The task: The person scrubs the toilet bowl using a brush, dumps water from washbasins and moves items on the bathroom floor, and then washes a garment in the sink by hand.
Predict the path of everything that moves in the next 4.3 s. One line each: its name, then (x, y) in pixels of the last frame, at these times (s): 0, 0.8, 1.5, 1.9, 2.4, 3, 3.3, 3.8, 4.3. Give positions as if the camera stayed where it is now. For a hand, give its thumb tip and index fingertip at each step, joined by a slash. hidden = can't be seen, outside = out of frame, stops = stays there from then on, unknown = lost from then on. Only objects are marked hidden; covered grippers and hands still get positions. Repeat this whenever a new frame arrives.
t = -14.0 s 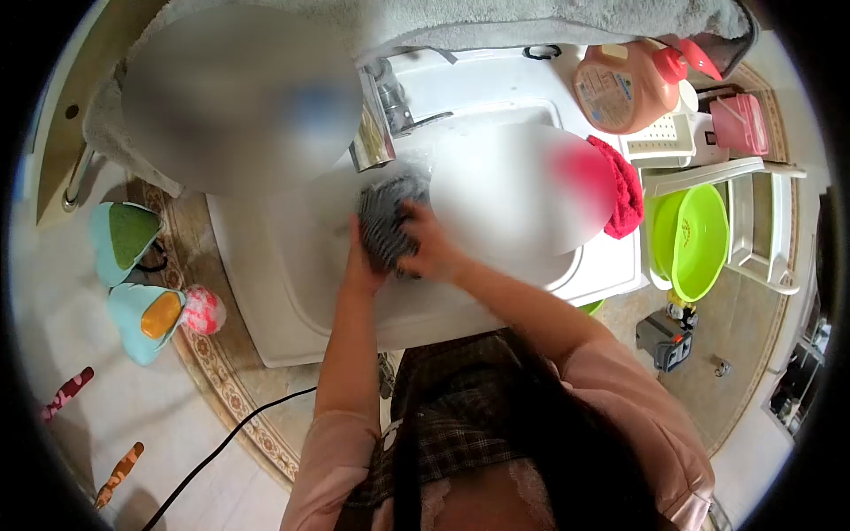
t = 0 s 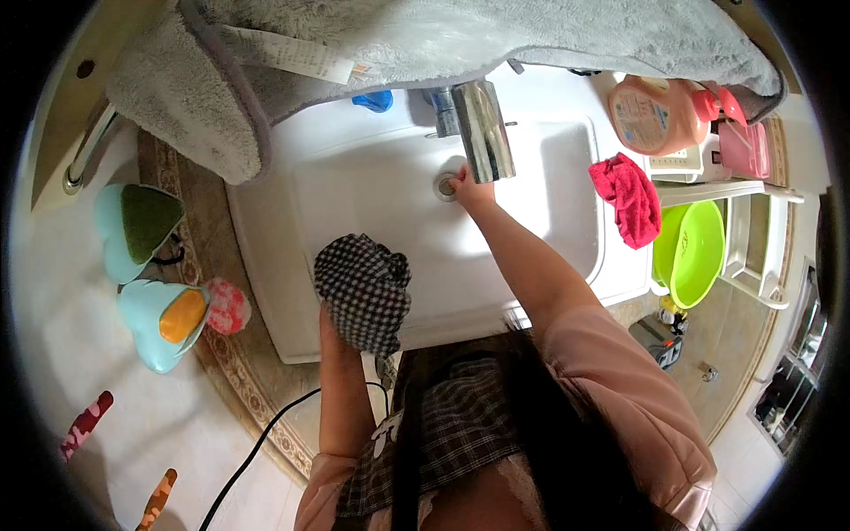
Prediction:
black-and-white checked garment: (363, 289) (418, 229) stops
large lime-green washbasin: (691, 252) (691, 252) (691, 252) (691, 252) (691, 252) (691, 251) (691, 259) (709, 307) (697, 360)
left hand: (336, 277)/(350, 267) (487, 278)/(482, 259) (619, 334)/(624, 315) (638, 323)/(639, 304) (676, 284)/(671, 274) (691, 206)/(687, 193) (691, 218)/(689, 209) (697, 265)/(694, 259) (684, 336)/(676, 337)
right hand: (452, 181)/(459, 178) (515, 331)/(520, 314) (631, 386)/(638, 376) (658, 378)/(657, 372) (675, 343)/(673, 341) (685, 300)/(683, 303) (686, 306)/(686, 307) (716, 347)/(717, 346) (732, 372)/(732, 365)

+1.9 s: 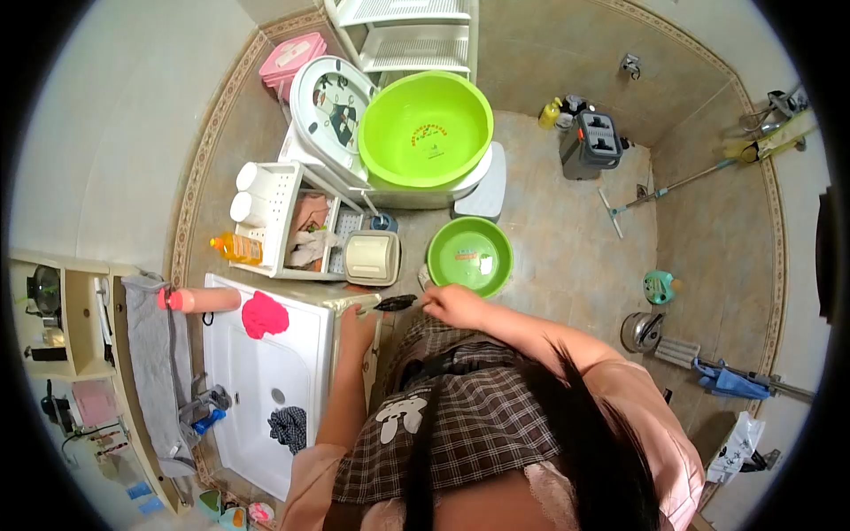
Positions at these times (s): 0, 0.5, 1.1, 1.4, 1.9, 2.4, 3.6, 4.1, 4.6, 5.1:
large lime-green washbasin: (425, 130) (425, 130) (425, 130) (430, 135) (442, 142) (393, 260) (292, 402) (298, 397) (299, 398) (312, 381)
left hand: (372, 314)/(358, 306) (392, 213)/(387, 213) (368, 138)/(359, 140) (371, 146)/(365, 147) (368, 186)/(365, 187) (300, 335)/(312, 335) (283, 451)/(293, 446) (290, 442)/(298, 431) (287, 443)/(295, 433) (257, 434)/(268, 428)
right hand: (428, 311)/(429, 304) (478, 208)/(480, 206) (488, 138)/(494, 137) (497, 135)/(498, 134) (520, 109)/(518, 106) (477, 129)/(469, 130) (222, 297)/(225, 288) (220, 306)/(226, 291) (226, 305)/(233, 285) (318, 260)/(330, 238)

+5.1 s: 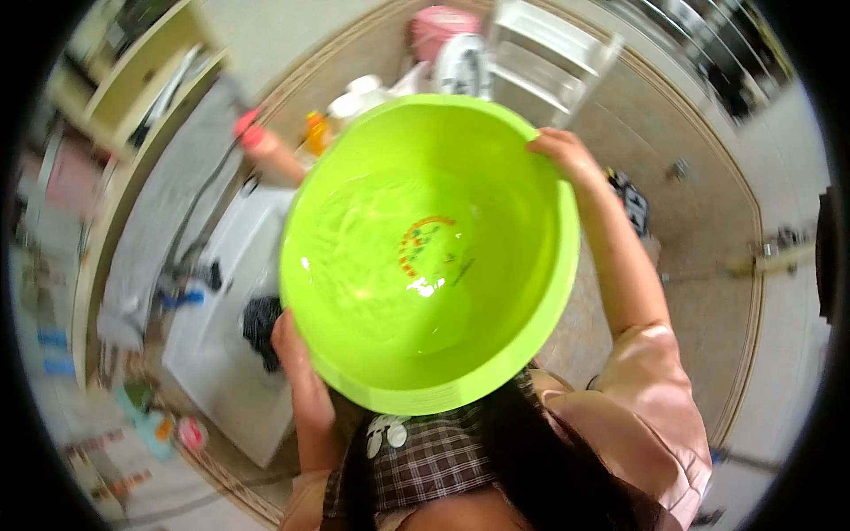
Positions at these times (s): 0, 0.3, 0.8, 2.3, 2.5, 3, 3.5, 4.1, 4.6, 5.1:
large lime-green washbasin: (429, 254) (471, 212) (539, 136) (522, 155) (526, 170) (509, 236) (500, 287) (507, 304) (504, 309) (511, 316)
left hand: (289, 309)/(305, 308) (324, 229)/(338, 240) (462, 117)/(458, 123) (474, 148)/(465, 144) (476, 155)/(468, 152) (464, 195)/(460, 189) (470, 244)/(469, 238) (482, 262)/(479, 257) (480, 265)/(474, 261) (483, 272)/(471, 269)
right hand: (532, 142)/(529, 139) (567, 170)/(562, 173) (603, 143)/(599, 151) (571, 168)/(571, 175) (574, 192)/(573, 198) (554, 278)/(550, 286) (533, 329)/(529, 339) (538, 343)/(535, 356) (540, 345)/(536, 357) (551, 344)/(550, 355)

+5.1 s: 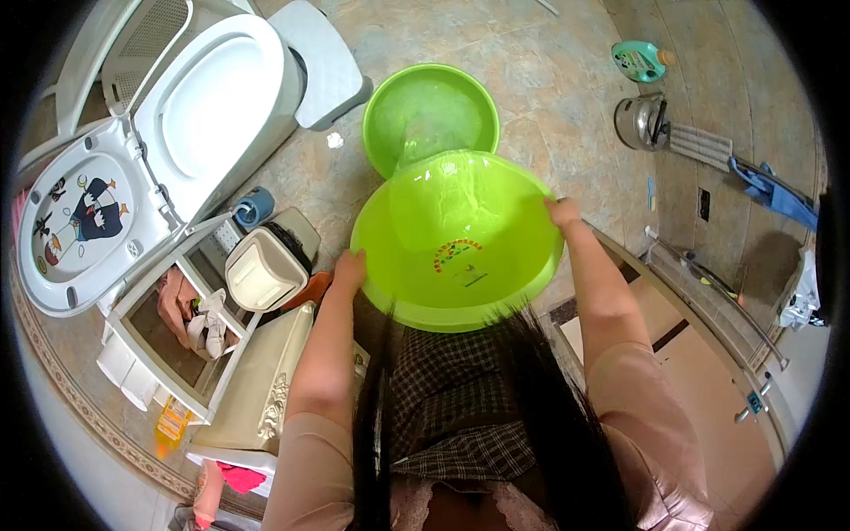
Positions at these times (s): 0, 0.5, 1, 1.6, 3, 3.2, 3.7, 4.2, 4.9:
large lime-green washbasin: (457, 242) (474, 239) (461, 197) (426, 210) (525, 166) (553, 108) outside outside outside
left hand: (363, 250)/(352, 257) (379, 261)/(380, 269) (398, 283)/(409, 293) (438, 348)/(470, 378) (518, 362)/(516, 360) (402, 341)/(406, 331) (373, 348)/(380, 349) (522, 170)/(513, 171) (512, 254)/(508, 257)
right hand: (543, 199)/(554, 206) (559, 165)/(564, 171) (570, 50)/(550, 54) (610, 260)/(606, 252) (571, 274)/(558, 262) (604, 237)/(595, 222) (621, 51)/(619, 44) outside outside

